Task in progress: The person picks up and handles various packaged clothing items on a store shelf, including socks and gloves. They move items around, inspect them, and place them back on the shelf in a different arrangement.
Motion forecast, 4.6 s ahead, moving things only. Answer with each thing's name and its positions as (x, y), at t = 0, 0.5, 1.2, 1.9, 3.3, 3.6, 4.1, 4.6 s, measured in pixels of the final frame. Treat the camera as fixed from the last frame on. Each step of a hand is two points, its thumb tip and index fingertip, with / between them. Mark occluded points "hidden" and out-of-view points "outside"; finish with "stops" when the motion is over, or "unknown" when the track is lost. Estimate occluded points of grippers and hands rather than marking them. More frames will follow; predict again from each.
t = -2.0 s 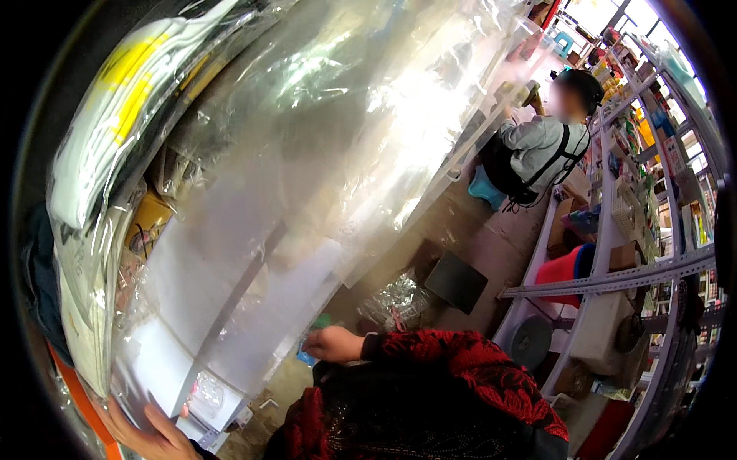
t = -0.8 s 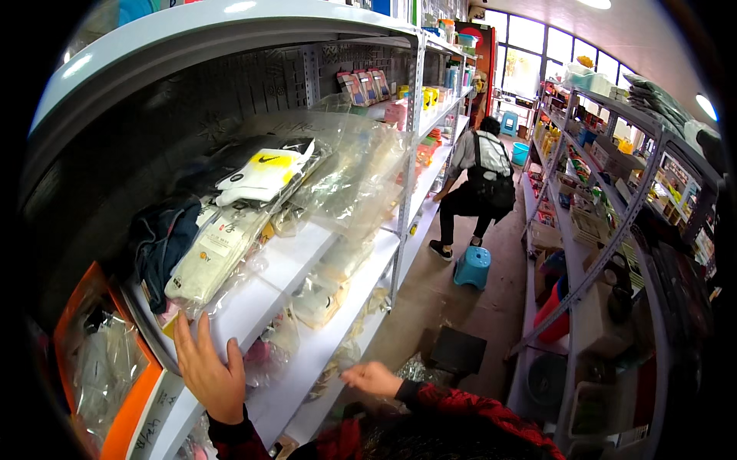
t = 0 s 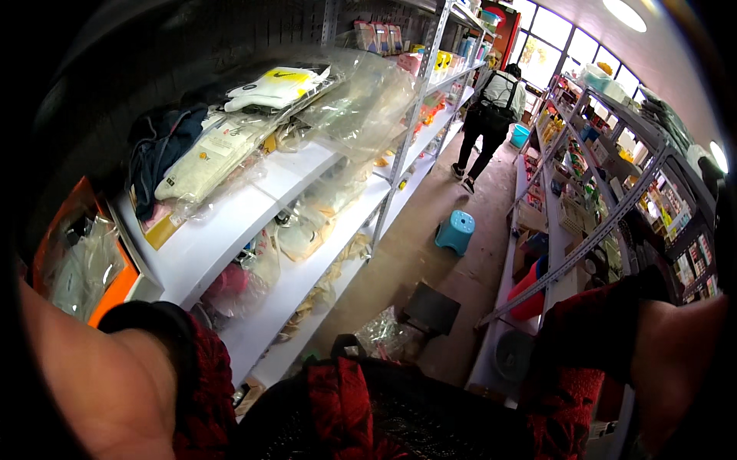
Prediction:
dark blue cleaning cloth: (159, 147) (159, 147) (159, 147) (147, 172) (245, 249) (217, 279) (206, 272) (237, 240)

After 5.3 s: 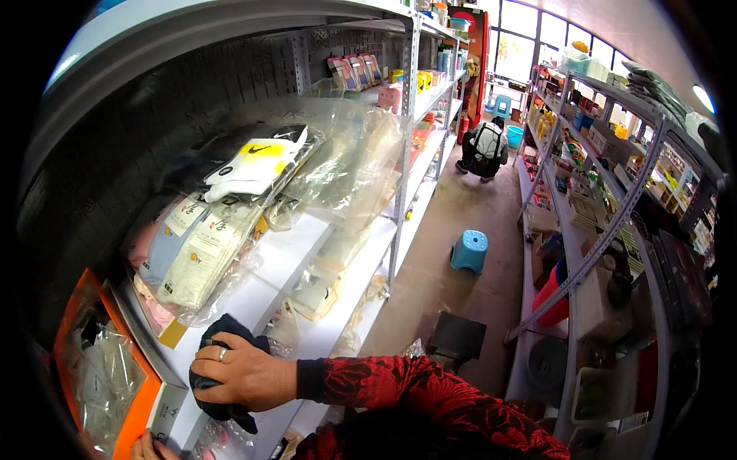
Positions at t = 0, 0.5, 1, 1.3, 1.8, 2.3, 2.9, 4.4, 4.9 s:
dark blue cleaning cloth: (228, 370) (227, 370) (230, 368) (229, 368) (231, 365) (237, 363) (319, 367) (202, 363) (203, 360)
left hand: (152, 441)/(144, 431) (150, 441)/(144, 433) (151, 441)/(144, 433) (151, 439)/(142, 432) (152, 439)/(142, 432) (152, 440)/(136, 430) (157, 445)/(149, 435) (162, 440)/(152, 429) (186, 441)/(174, 431)
right hand: (233, 401)/(207, 395) (229, 398)/(208, 396) (231, 399)/(211, 397) (230, 397)/(213, 397) (227, 398)/(213, 397) (240, 392)/(225, 399) (333, 373)/(306, 346) (229, 361)/(185, 353) (190, 356)/(171, 347)

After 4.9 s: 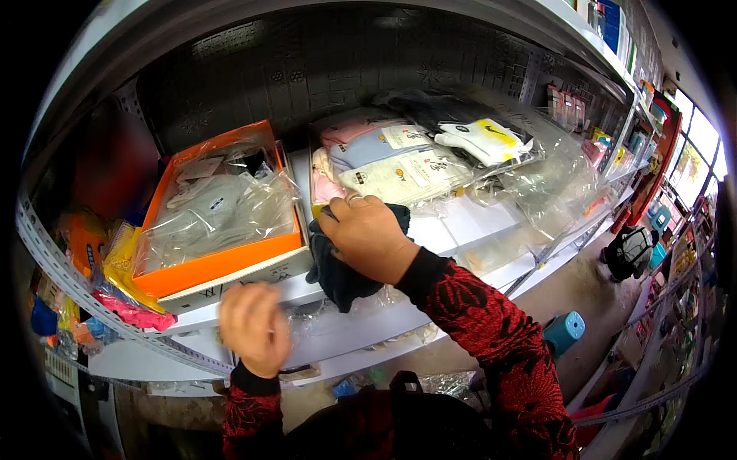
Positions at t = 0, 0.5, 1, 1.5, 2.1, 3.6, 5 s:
dark blue cleaning cloth: (351, 255) (333, 238) stops
clear bag of Nike socks: (466, 130) (466, 130) (472, 127) (484, 111) (442, 217) (432, 223) (409, 164)
left hand: (272, 305)/(273, 289) (438, 182)/(428, 155) (443, 113)/(446, 115) (447, 100)/(456, 99) (405, 304)/(381, 231) (393, 284)/(398, 268) (360, 149)/(383, 149)
right hand: (338, 244)/(328, 226) (531, 143)/(536, 127) (540, 145)/(537, 139) (540, 178)/(524, 175) (578, 208)/(528, 187) (496, 234)/(508, 176) (502, 284)/(489, 271)

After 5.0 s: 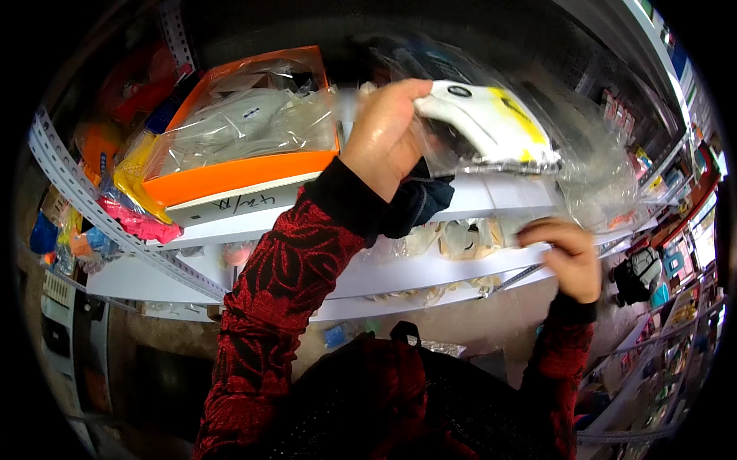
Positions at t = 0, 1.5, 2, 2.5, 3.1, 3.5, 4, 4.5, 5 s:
dark blue cleaning cloth: (417, 201) (514, 282) (557, 163) (454, 171) (437, 153) (395, 86) (356, 55) (404, 94) (430, 152)
clear bag of Nike socks: (466, 113) (449, 120) (419, 158) (442, 137) (423, 130) (418, 140) (398, 142) (422, 154) (420, 140)
left hand: (425, 81)/(446, 90) (372, 148)/(391, 122) (376, 209)/(386, 178) (402, 224)/(364, 172) (413, 255)/(434, 242) (415, 258)/(438, 242) (417, 257)/(438, 245) (420, 256)/(440, 243) (402, 253)/(431, 244)
right hand: (539, 257)/(527, 241) (538, 286)/(544, 265) (542, 201)/(574, 180) (453, 211)/(440, 166) (444, 190)/(420, 153) (392, 97)/(378, 69) (360, 58)/(358, 47) (397, 113)/(381, 87) (430, 196)/(407, 167)

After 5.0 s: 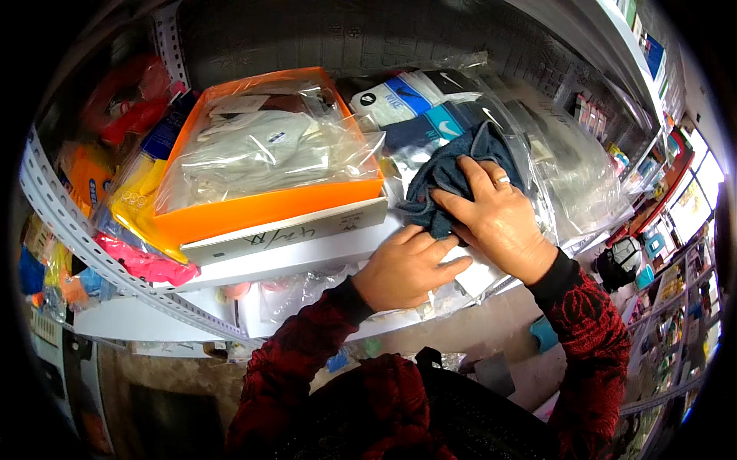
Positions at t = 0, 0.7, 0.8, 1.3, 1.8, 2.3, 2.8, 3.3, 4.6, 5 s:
dark blue cleaning cloth: (458, 178) (471, 230) (474, 254) (539, 303) (453, 23) (452, 81) (496, 137) (526, 216) (595, 132) (587, 137)
clear bag of Nike socks: (447, 167) (474, 175) (481, 175) (460, 174) (460, 163) (459, 165) (464, 166) (464, 168) (482, 177) (472, 170)
left hand: (437, 274)/(464, 263) (477, 136)/(464, 142) (486, 148)/(468, 144) (484, 184)/(475, 149) (493, 193)/(494, 161) (493, 196)/(495, 165) (483, 183)/(475, 149) (501, 182)/(492, 147) (494, 188)/(489, 149) (480, 189)/(483, 148)
right hand: (462, 220)/(443, 194) (471, 263)/(452, 254) (475, 294)/(457, 287) (560, 317)/(541, 305) (472, 36)/(443, 9) (469, 92)/(435, 72) (518, 162)/(489, 134) (535, 245)/(518, 226) (598, 139)/(594, 115) (544, 136)/(541, 146)

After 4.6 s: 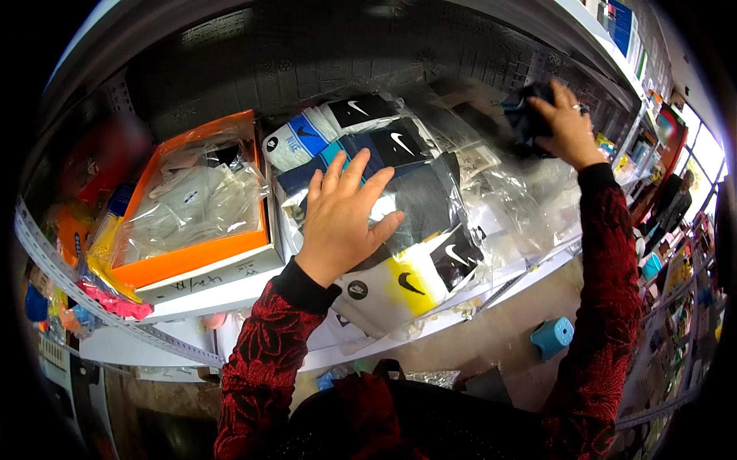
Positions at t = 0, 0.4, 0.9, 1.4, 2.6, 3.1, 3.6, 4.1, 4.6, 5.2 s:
dark blue cleaning cloth: (532, 117) (524, 126) (524, 126) (524, 126) (401, 83) (443, 137) (501, 213) (549, 214) (435, 96) (443, 118)
clear bag of Nike socks: (380, 205) (367, 200) (375, 208) (365, 214) (381, 219) (387, 229) (380, 226) (345, 230) (339, 224) (333, 214)
left hand: (397, 215)/(385, 172) (381, 219)/(376, 173) (406, 150)/(391, 148) (374, 64)/(371, 61) (376, 69)/(373, 69) (387, 72)/(380, 75) (375, 67)/(373, 65) (359, 59)/(359, 64) (351, 55)/(355, 54) (364, 59)/(363, 63)
right hand: (547, 126)/(536, 97) (477, 137)/(481, 148) (481, 149)/(468, 132) (471, 150)/(460, 133) (420, 85)/(400, 75) (460, 152)/(448, 149) (500, 248)/(499, 242) (546, 201)/(526, 184) (432, 88)/(430, 82) (416, 111)/(404, 97)

